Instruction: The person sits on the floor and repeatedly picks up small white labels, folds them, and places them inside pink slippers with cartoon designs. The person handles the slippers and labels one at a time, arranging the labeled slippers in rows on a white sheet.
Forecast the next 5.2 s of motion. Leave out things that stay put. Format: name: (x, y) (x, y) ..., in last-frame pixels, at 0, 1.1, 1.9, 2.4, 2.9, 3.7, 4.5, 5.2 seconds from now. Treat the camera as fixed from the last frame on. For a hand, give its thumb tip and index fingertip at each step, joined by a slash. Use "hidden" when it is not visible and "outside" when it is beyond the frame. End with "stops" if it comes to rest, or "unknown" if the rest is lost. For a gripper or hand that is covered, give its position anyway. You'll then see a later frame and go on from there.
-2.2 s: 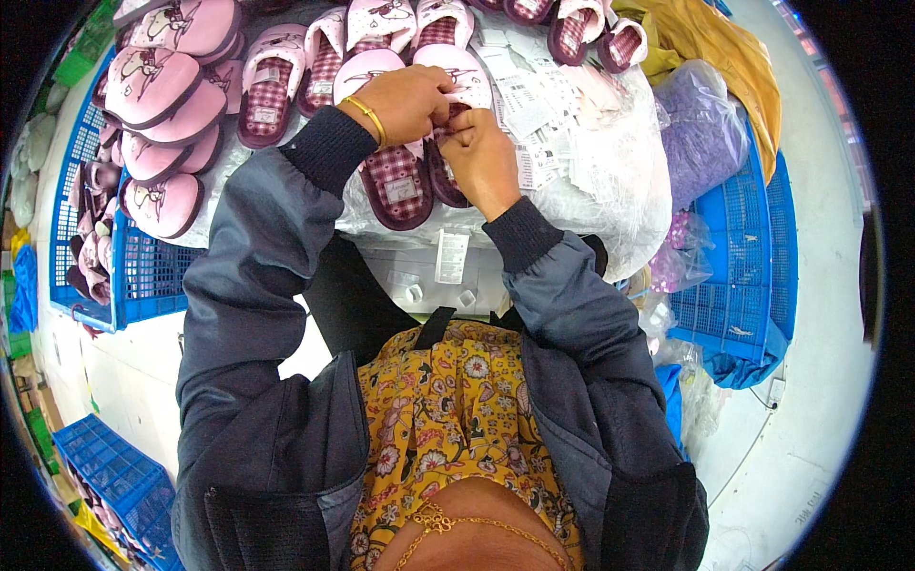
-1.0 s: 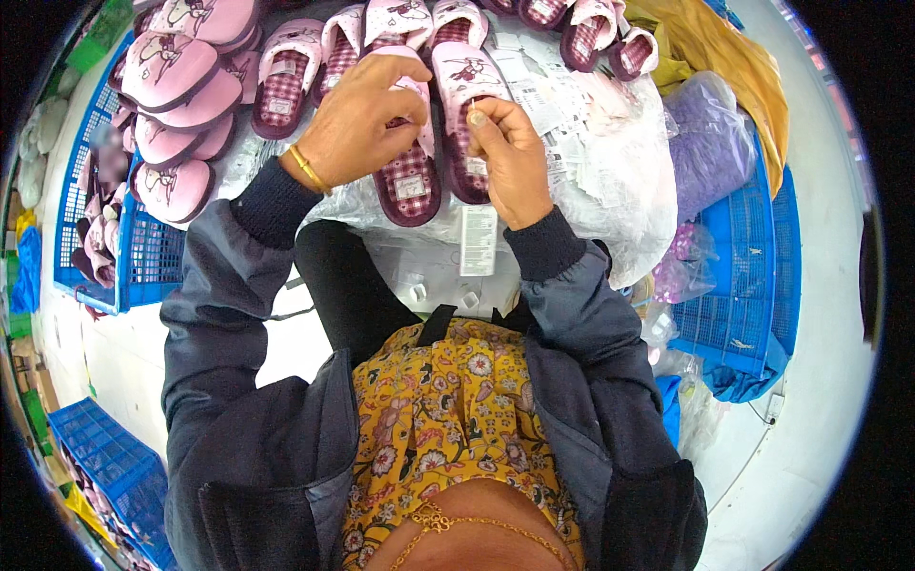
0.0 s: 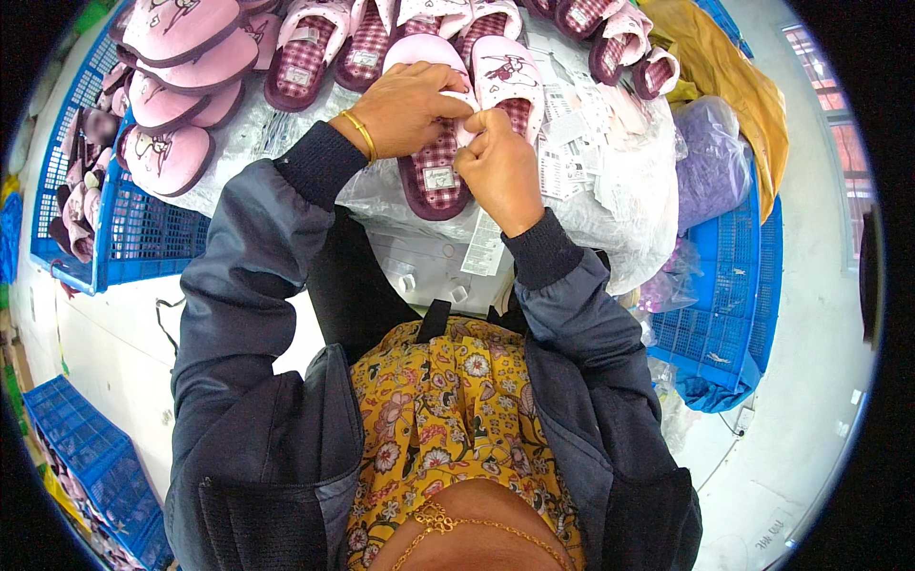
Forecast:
pink cartoon slipper: (430, 143) (429, 146) (426, 140) (430, 137) (433, 124) (429, 108) stops
bunch of white and pink tags on a string: (483, 246) (483, 242) (484, 221) (496, 218) (504, 200) (487, 211) (469, 221) (478, 230)
left hand: (437, 119)/(461, 114) (442, 116)/(454, 105) (441, 105)/(453, 95) (445, 104)/(451, 95) (446, 125)/(453, 115) (444, 134)/(441, 130) (454, 134)/(454, 132) (458, 135)/(458, 138)
right hand: (470, 150)/(474, 130) (462, 141)/(472, 127) (492, 217)/(522, 185) (525, 216)/(536, 183) (536, 206)/(549, 181) (509, 202)/(518, 162) (481, 222)/(477, 193) (478, 205)/(477, 186)

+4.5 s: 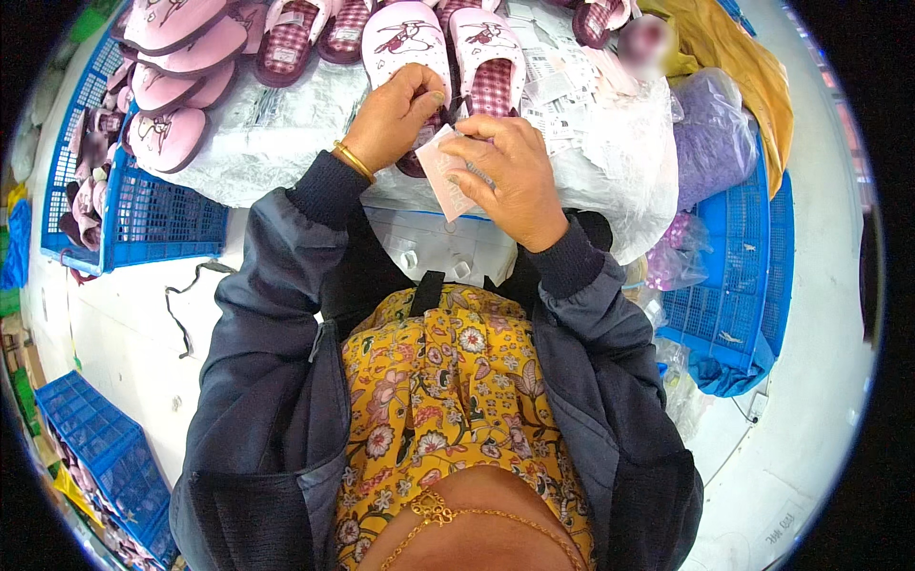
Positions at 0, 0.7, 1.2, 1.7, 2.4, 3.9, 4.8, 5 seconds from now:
pink cartoon slipper: (489, 80) (489, 80) (489, 80) (489, 80) (489, 80) (490, 39) hidden hidden
left hand: (434, 96)/(434, 95) (436, 95)/(437, 99) (434, 95)/(437, 98) (437, 101)/(440, 103) (441, 123)/(444, 110) (393, 85)/(389, 82) (366, 97)/(359, 98) (367, 102)/(361, 102)
right hand: (461, 176)/(452, 144) (458, 161)/(455, 141) (464, 168)/(457, 151) (459, 154)/(460, 145) (464, 131)/(466, 121) (443, 93)/(473, 47) unknown

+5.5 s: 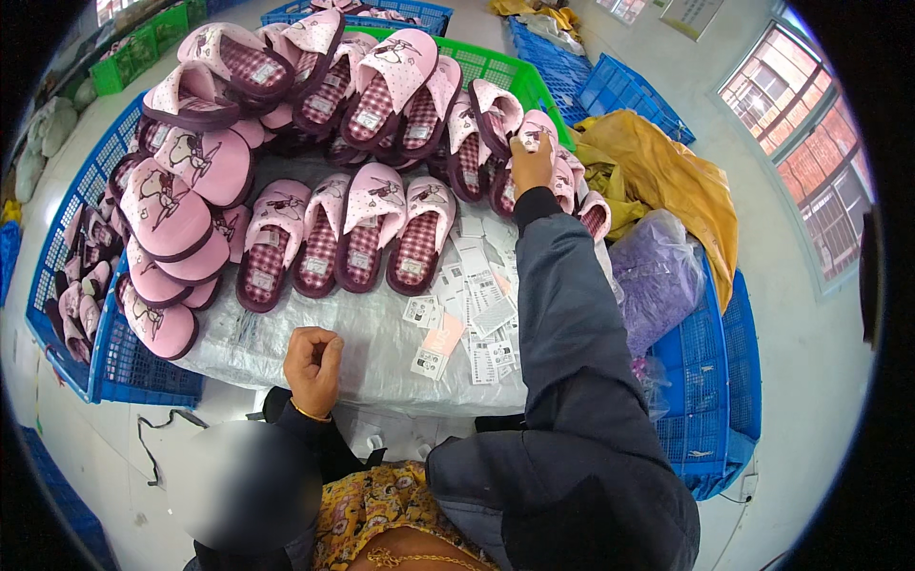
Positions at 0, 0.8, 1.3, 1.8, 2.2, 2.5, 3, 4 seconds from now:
pink cartoon slipper: (496, 117) (491, 148) (360, 323) (345, 328) stops
pink cartoon slipper: (529, 154) (541, 136) (423, 312) (419, 333) stops
pink paper tag: hidden hidden hidden hidden hidden hidden (460, 335) (493, 353)
left hand: (331, 342)/(327, 342) (342, 342)/(336, 336) (319, 303)/(323, 286) (287, 306)/(283, 289) (328, 341)/(322, 322) (426, 404)/(435, 370) (424, 400)/(425, 361) (486, 339)/(487, 335)
right hand: (512, 134)/(540, 128) (522, 138)/(526, 128) (395, 322)/(408, 298) outside (470, 345)/(473, 329) (451, 330)/(447, 314) (485, 340)/(483, 336) (530, 359)/(535, 351)

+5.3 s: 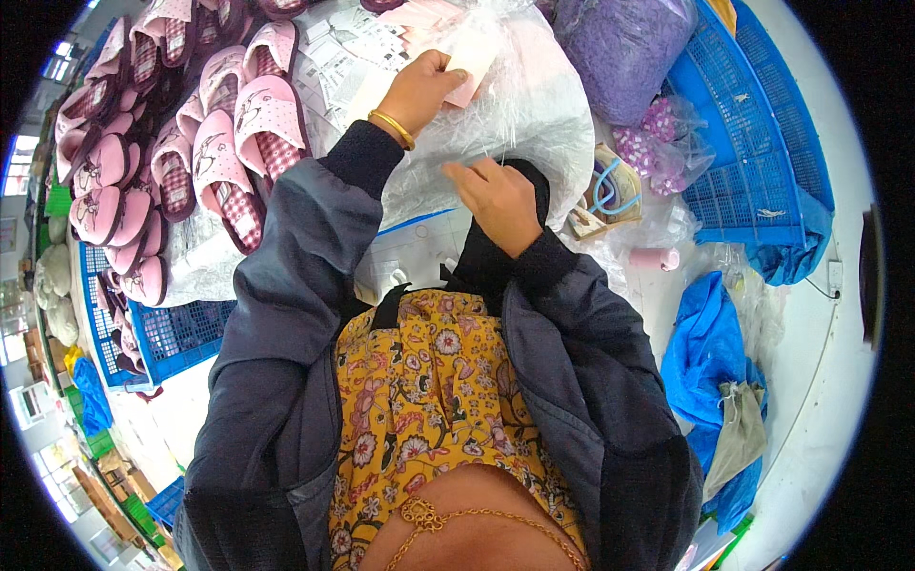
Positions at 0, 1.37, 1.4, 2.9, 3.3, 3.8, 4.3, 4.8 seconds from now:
pink paper tag: (470, 71) (507, 83) (509, 84) (495, 152) (477, 208) (464, 203) (437, 255) hidden
thin plastic tag string: hidden (497, 177) (498, 181) (518, 213) (514, 241) (478, 239) (445, 218) hidden
left hand: (460, 73)/(458, 72) (494, 88)/(489, 88) (496, 87)/(492, 88) (470, 167)/(482, 147) (474, 177)/(489, 193) (451, 211)/(448, 208) (418, 206)/(410, 195) (366, 155)/(356, 140)
right hand: (464, 188)/(454, 173) (524, 178)/(526, 166) (530, 171)/(533, 156) (524, 155)/(525, 136) (502, 199)/(501, 191) (470, 220)/(476, 194) (446, 224)/(447, 215) (437, 226)/(441, 217)

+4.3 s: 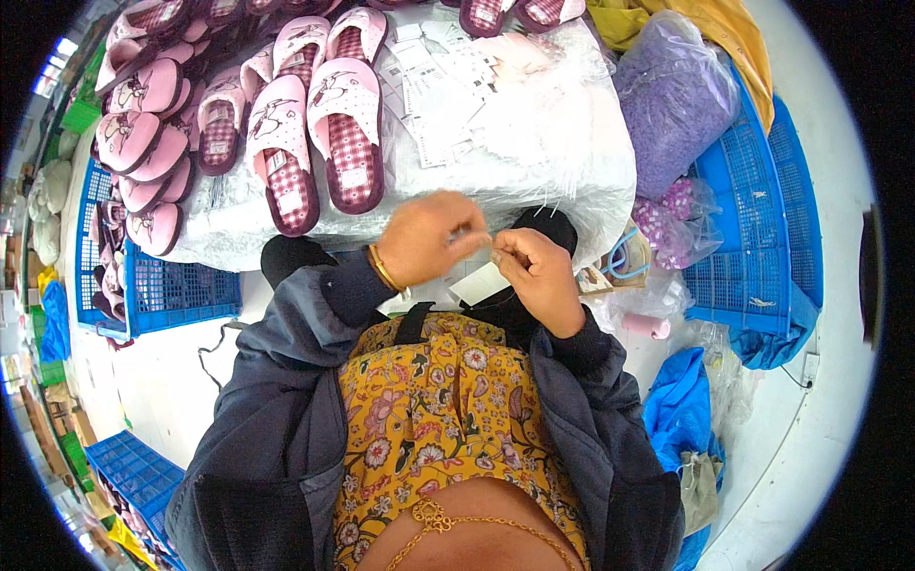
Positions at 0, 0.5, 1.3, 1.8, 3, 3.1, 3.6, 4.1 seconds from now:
left hand: (476, 234)/(472, 222) (427, 169)/(420, 152) (442, 145)/(410, 121) (449, 154)/(408, 123) (448, 183)/(450, 161) (451, 172)/(456, 151) (453, 156)/(461, 141) (444, 157)/(449, 130)

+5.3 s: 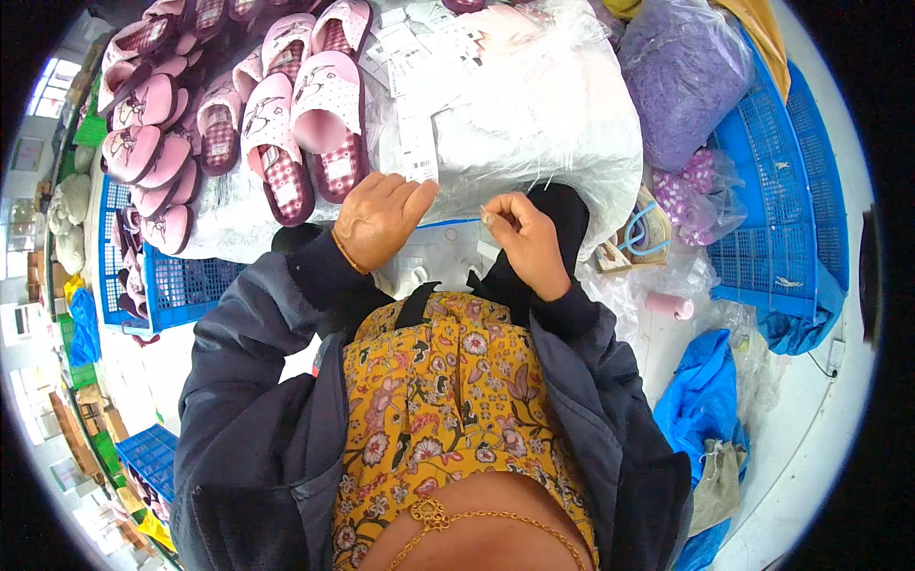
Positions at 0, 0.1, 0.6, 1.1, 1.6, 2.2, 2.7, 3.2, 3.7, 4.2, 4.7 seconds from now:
pink paper tag: (486, 250) (484, 248) hidden hidden hidden hidden hidden (438, 267) (425, 234) hidden hidden
thin plastic tag string: (485, 214) (475, 197) (439, 204) (429, 217) (439, 218) (441, 222) (435, 224) (432, 231) (447, 217) (461, 218) (460, 211)
white printed label: (417, 147) (420, 160) (424, 209) (418, 220) (422, 246) (417, 236) (427, 241) (419, 260) (424, 231) (442, 233) (441, 211)
left hand: (413, 207)/(431, 187) (412, 224)/(429, 205) (415, 221)/(416, 211) (420, 241)/(421, 235) (423, 230)/(412, 211) (415, 215)/(412, 215) (419, 233)/(416, 228) (420, 225)/(419, 228) (421, 109)/(415, 96) (445, 70)/(426, 67) (421, 41)/(411, 42)
right hand: (486, 219)/(488, 214) (477, 203)/(478, 199) (440, 206)/(442, 203) (435, 219)/(433, 208) (442, 220)/(444, 211) (442, 224)/(447, 200) (441, 228)/(441, 212) (434, 240)/(438, 230) (449, 225)/(454, 217) (464, 224)/(467, 218) (464, 219)/(466, 212)

